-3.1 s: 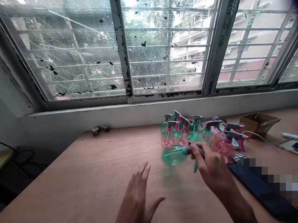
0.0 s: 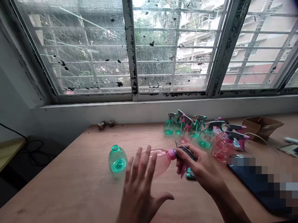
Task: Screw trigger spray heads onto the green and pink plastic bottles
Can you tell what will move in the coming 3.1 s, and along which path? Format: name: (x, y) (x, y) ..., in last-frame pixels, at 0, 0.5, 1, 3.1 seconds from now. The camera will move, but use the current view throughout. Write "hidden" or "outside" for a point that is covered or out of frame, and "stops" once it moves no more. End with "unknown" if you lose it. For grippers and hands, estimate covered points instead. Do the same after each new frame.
pink plastic bottle: (157, 162) (159, 186) (161, 212) (118, 166)
pink and gray spray head: (184, 155) (209, 157) (230, 159) (210, 171)
pink plastic bottle: (186, 136) (186, 136) (186, 136) (143, 193)
pink and gray spray head: (188, 120) (188, 120) (188, 120) (229, 153)

